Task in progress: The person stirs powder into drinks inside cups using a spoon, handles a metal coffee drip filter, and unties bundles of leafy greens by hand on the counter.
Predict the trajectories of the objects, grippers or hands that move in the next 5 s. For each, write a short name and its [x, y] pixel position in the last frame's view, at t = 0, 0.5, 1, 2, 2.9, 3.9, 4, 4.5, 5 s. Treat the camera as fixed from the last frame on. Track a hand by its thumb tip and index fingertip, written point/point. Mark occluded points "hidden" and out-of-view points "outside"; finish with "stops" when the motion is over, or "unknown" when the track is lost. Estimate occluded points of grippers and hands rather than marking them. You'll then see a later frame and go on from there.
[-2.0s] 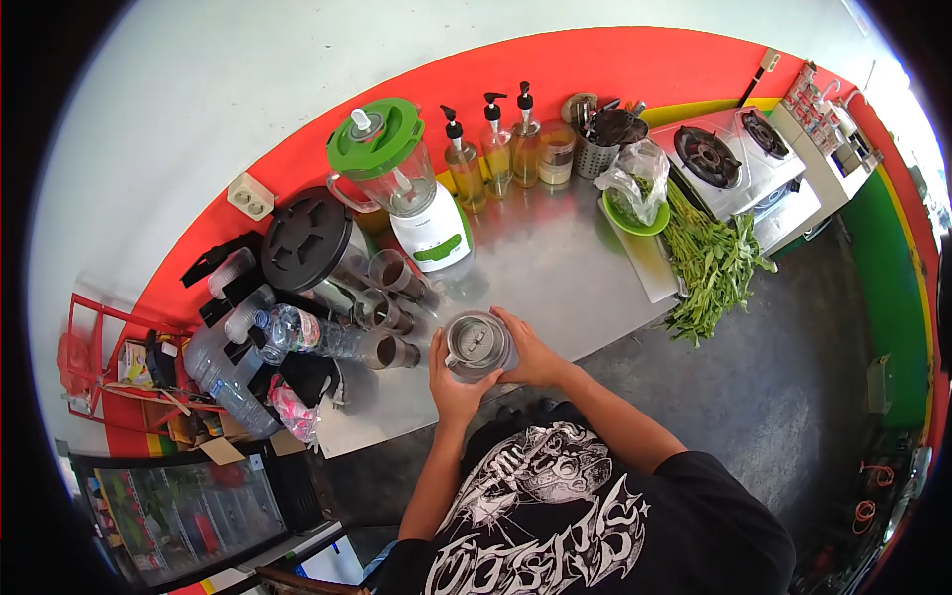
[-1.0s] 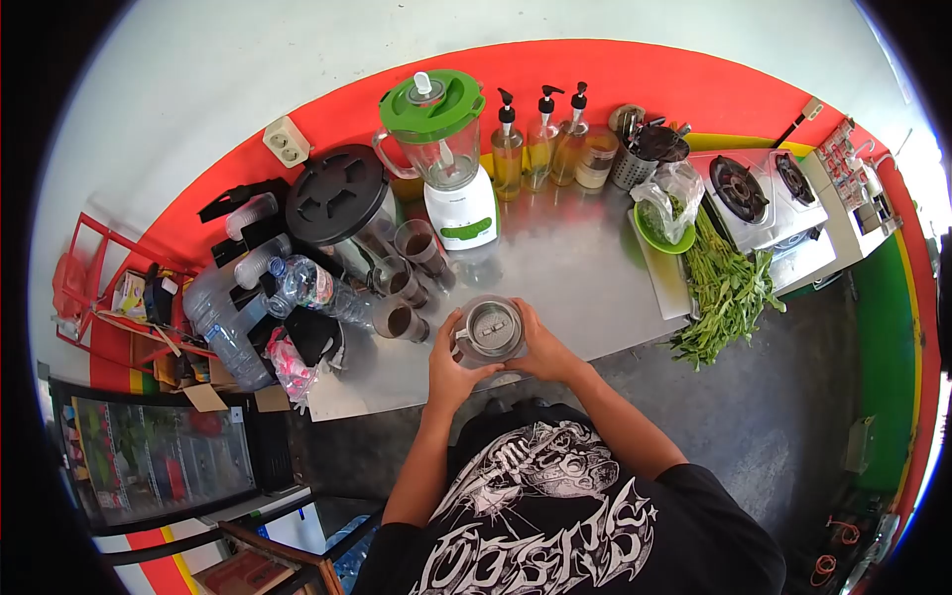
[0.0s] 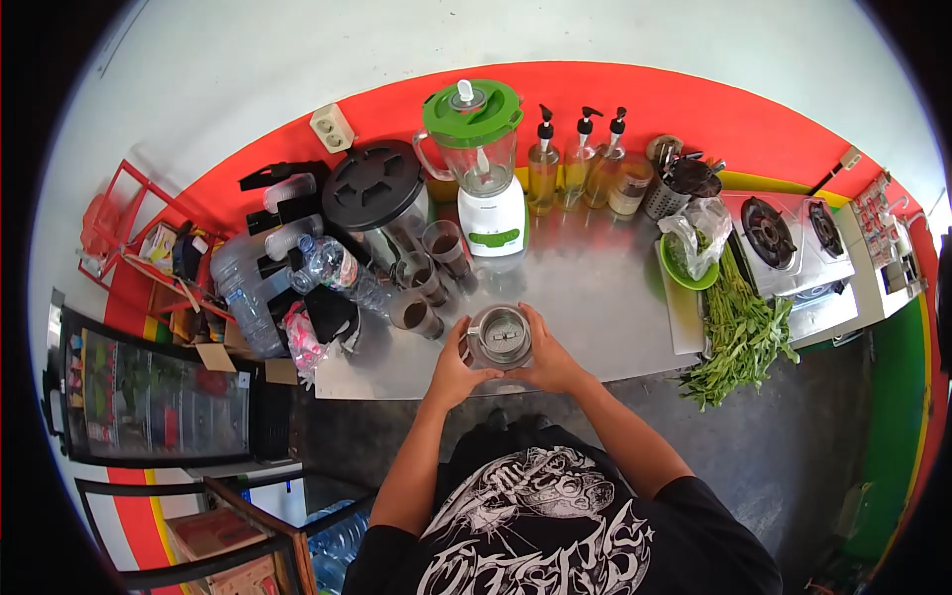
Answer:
plastic cup topped with metal coffee drip filter: [500, 338] [512, 350] [514, 351] stops
left hand: [503, 377]/[469, 317] [516, 392]/[483, 332] [527, 380]/[491, 330] [532, 385]/[492, 331] [541, 381]/[503, 331] [535, 390]/[497, 330] [536, 389]/[497, 331] [534, 384]/[496, 332] [537, 380]/[496, 328]
right hand: [505, 377]/[524, 305] [525, 387]/[533, 308] [508, 388]/[541, 320] [523, 393]/[540, 320] [520, 388]/[545, 320] [528, 393]/[532, 321] [527, 394]/[534, 321] [514, 392]/[542, 327] [519, 391]/[544, 325]

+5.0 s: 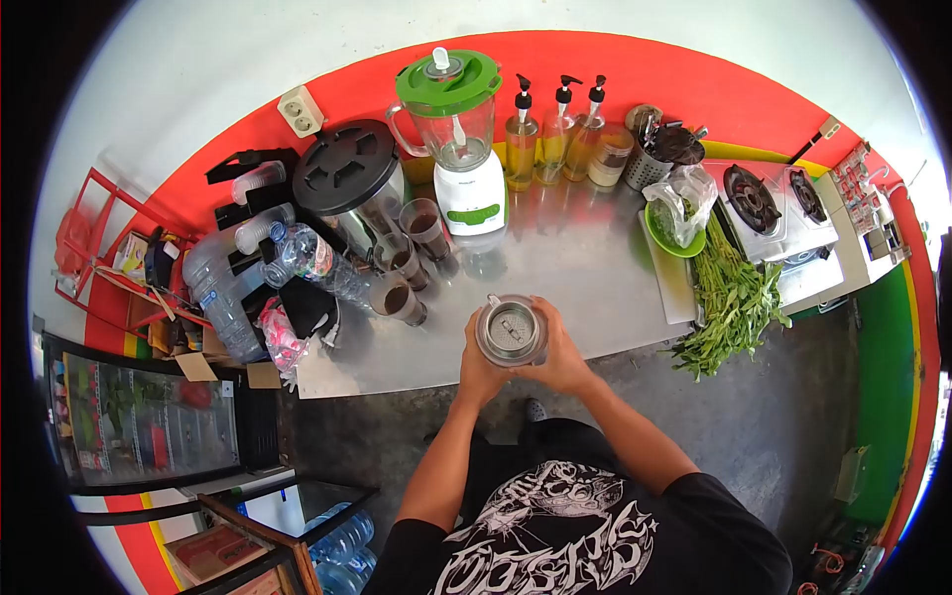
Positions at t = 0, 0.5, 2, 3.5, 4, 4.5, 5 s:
plastic cup topped with metal coffee drip filter: [510, 330] [509, 330] [415, 364] [341, 328] stops
left hand: [531, 359]/[483, 307] [531, 360]/[488, 308] [447, 391]/[398, 345] [352, 363]/[347, 354] [387, 379]/[388, 374] [557, 353]/[555, 343] [655, 256]/[644, 246]
right hand: [513, 371]/[534, 299] [515, 370]/[528, 294] [431, 400]/[432, 322] [335, 366]/[369, 304] [393, 379]/[406, 353] [621, 357]/[617, 349] [726, 277]/[722, 273]

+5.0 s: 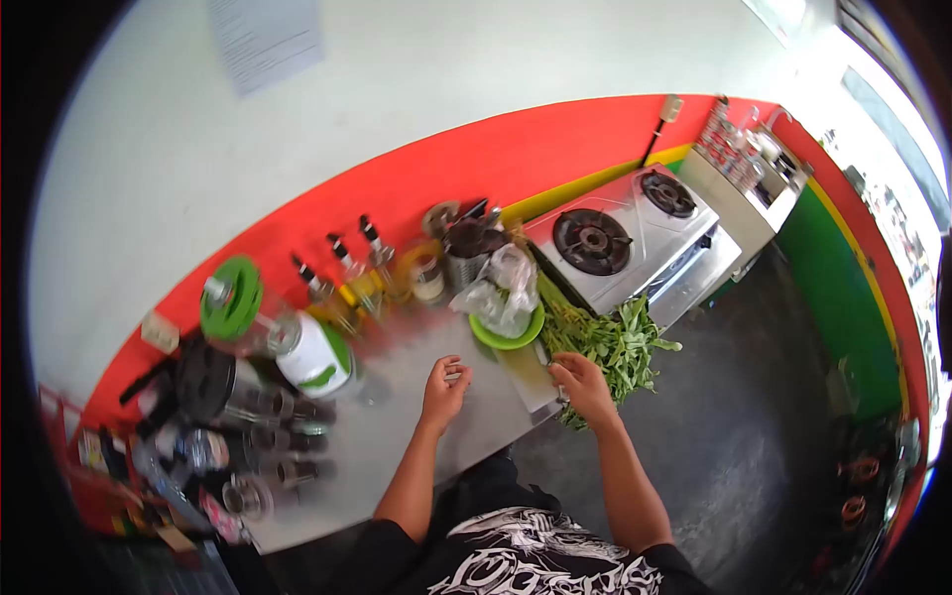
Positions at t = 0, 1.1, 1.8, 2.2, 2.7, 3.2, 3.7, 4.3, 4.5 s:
clear plastic bag of chopped greens: [501, 293] [511, 278] [432, 362] [441, 388] [454, 387] [447, 387] [419, 423] [423, 423] [427, 419]
left hand: [474, 371]/[466, 361] [464, 287]/[464, 279] [381, 385]/[383, 378] [385, 423]/[378, 417] [439, 396]/[411, 376] [390, 399]/[398, 389] [373, 420]/[359, 409] [383, 389]/[392, 401] [389, 398]/[388, 405]
right hand: [553, 366]/[554, 358] [559, 262]/[549, 253] [479, 359]/[469, 335] [481, 385]/[490, 334] [487, 393]/[500, 366] [490, 376]/[481, 365] [452, 404]/[467, 384] [443, 387]/[441, 383] [451, 392]/[457, 385]

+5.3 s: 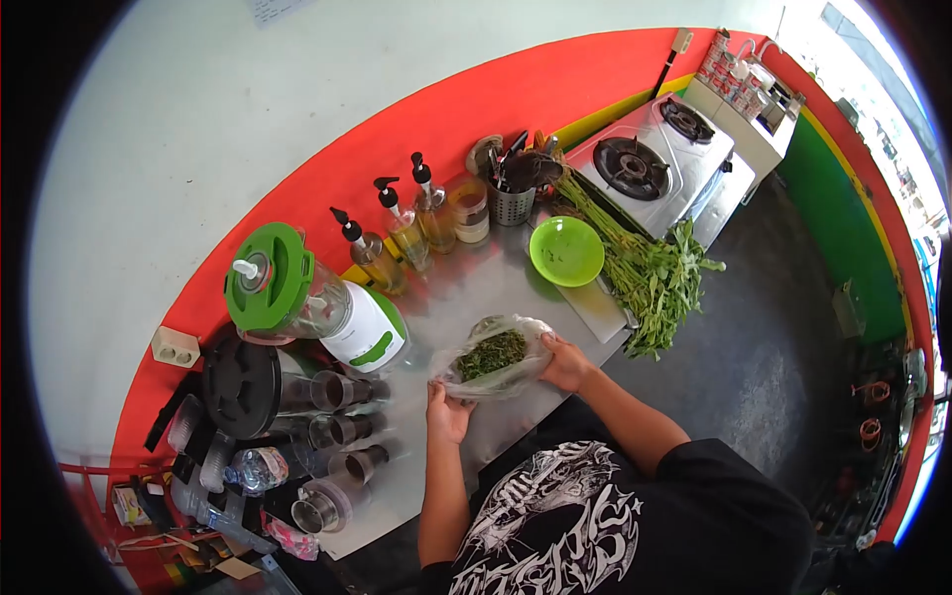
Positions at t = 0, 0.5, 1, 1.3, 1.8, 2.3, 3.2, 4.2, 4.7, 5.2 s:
clear plastic bag of chopped greens: [492, 358] [474, 270] [487, 263] [487, 265] [492, 260] [499, 257] stops
green plastic bowl: [565, 251] [565, 251] [565, 251] [565, 254] [573, 258] [541, 298] [452, 322] stops
white cutting board: [597, 309] [597, 309] [597, 309] [597, 309] [597, 309] [597, 309] [597, 309] [597, 309] [602, 283] [600, 284]
left hand: [435, 382]/[440, 370] [434, 301]/[435, 288] [460, 289]/[449, 285] [472, 290]/[454, 281] [484, 293]/[469, 277] [491, 331]/[501, 328] [450, 395]/[445, 377] [582, 336]/[559, 332] [605, 332]/[569, 310] [597, 346]/[563, 321]
right hand: [541, 334]/[526, 327] [504, 256]/[501, 250] [537, 249]/[544, 226] [583, 272]/[609, 245] [601, 272]/[613, 255] [582, 298]/[582, 276] [488, 328]/[491, 308] [636, 312]/[636, 304] [632, 317]/[638, 310] [646, 310]/[651, 310]

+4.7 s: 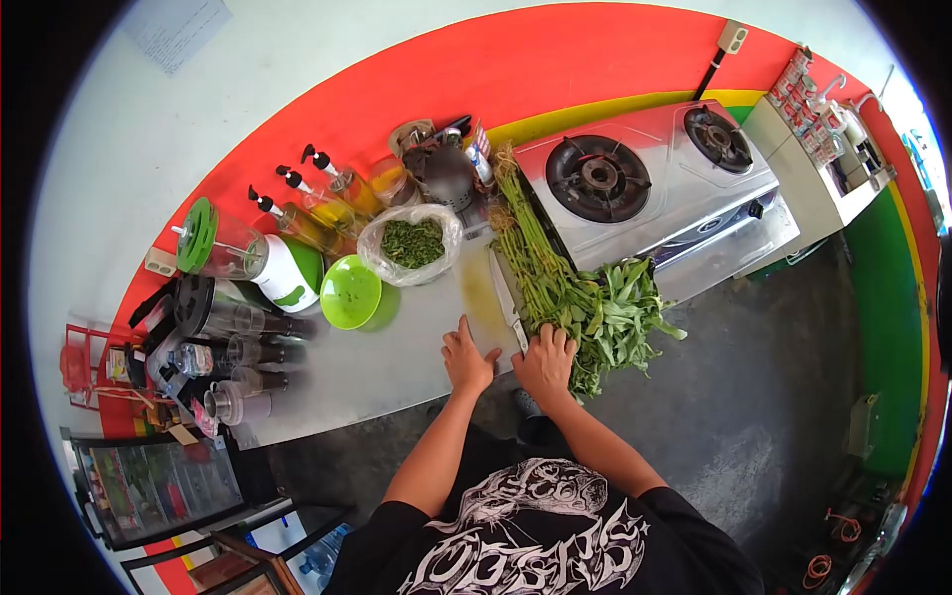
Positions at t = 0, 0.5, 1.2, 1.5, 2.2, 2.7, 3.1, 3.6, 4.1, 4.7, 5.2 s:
white cutting board: [488, 303] [482, 304] [482, 310] [485, 309] [487, 335] [458, 356] [410, 370] [378, 374] stops
kitchen knife with silver handle: [507, 303] [520, 309] [519, 302] [520, 305] [527, 312] [519, 307] [512, 312] [451, 341] [419, 345] stops
left hand: [497, 354]/[463, 318] [483, 365]/[451, 327] [495, 311]/[479, 269] [497, 296]/[475, 241] [481, 335]/[443, 292] [448, 396]/[400, 351] [418, 410]/[361, 389] [394, 411]/[341, 404] unknown
right hand: [522, 351]/[536, 346] [537, 351]/[551, 353] [539, 346]/[556, 350] [537, 348]/[554, 353] [543, 349]/[560, 354] [537, 343]/[554, 348] [529, 344]/[546, 350] [488, 370]/[501, 370] [448, 382]/[457, 369] [470, 360]/[484, 350] [453, 245]/[468, 241]

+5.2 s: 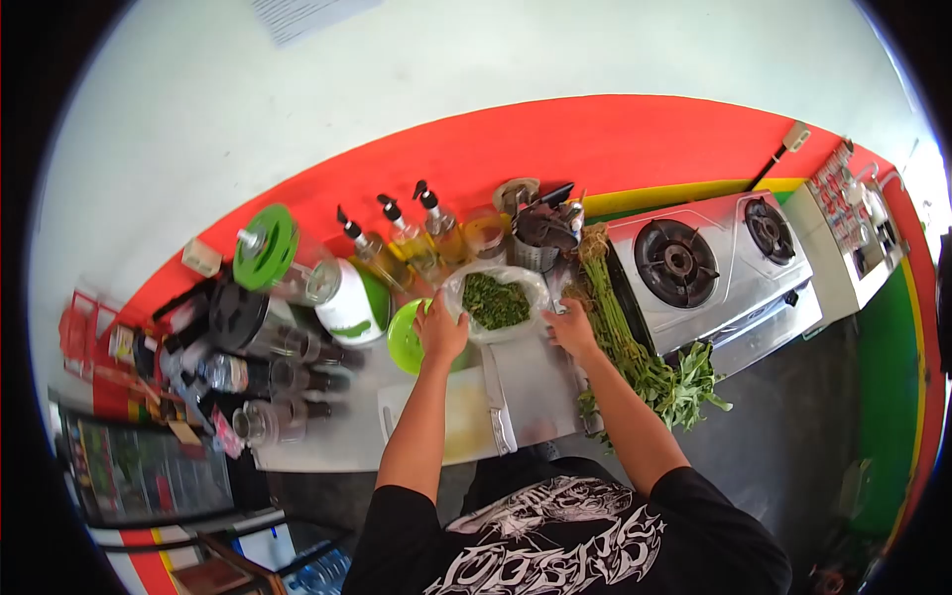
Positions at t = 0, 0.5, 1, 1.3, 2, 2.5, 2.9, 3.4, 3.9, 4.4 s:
clear plastic bag of chopped greens: [495, 302] [512, 304] [529, 307] stops
thick bundle of leafy greens with roots: [620, 356] [620, 356] [620, 356] [620, 356] [610, 351] [607, 361] [578, 366] [577, 378] [558, 413] [578, 435]
left hand: [464, 316]/[440, 289] [479, 300]/[474, 286] [496, 307]/[489, 289] [579, 364]/[575, 348] [610, 355]/[601, 352] [612, 369]/[606, 372] [595, 375]/[589, 366] [598, 385]/[595, 374] [580, 421]/[578, 414] [581, 436]/[585, 430]
right hand: [544, 310]/[553, 307] [550, 297]/[542, 301] [578, 331]/[591, 312] [618, 363]/[634, 332] [640, 371]/[649, 350] [645, 378]/[652, 356] [617, 368]/[624, 346] [626, 407]/[631, 382] [603, 468]/[600, 438] [608, 501]/[624, 480]

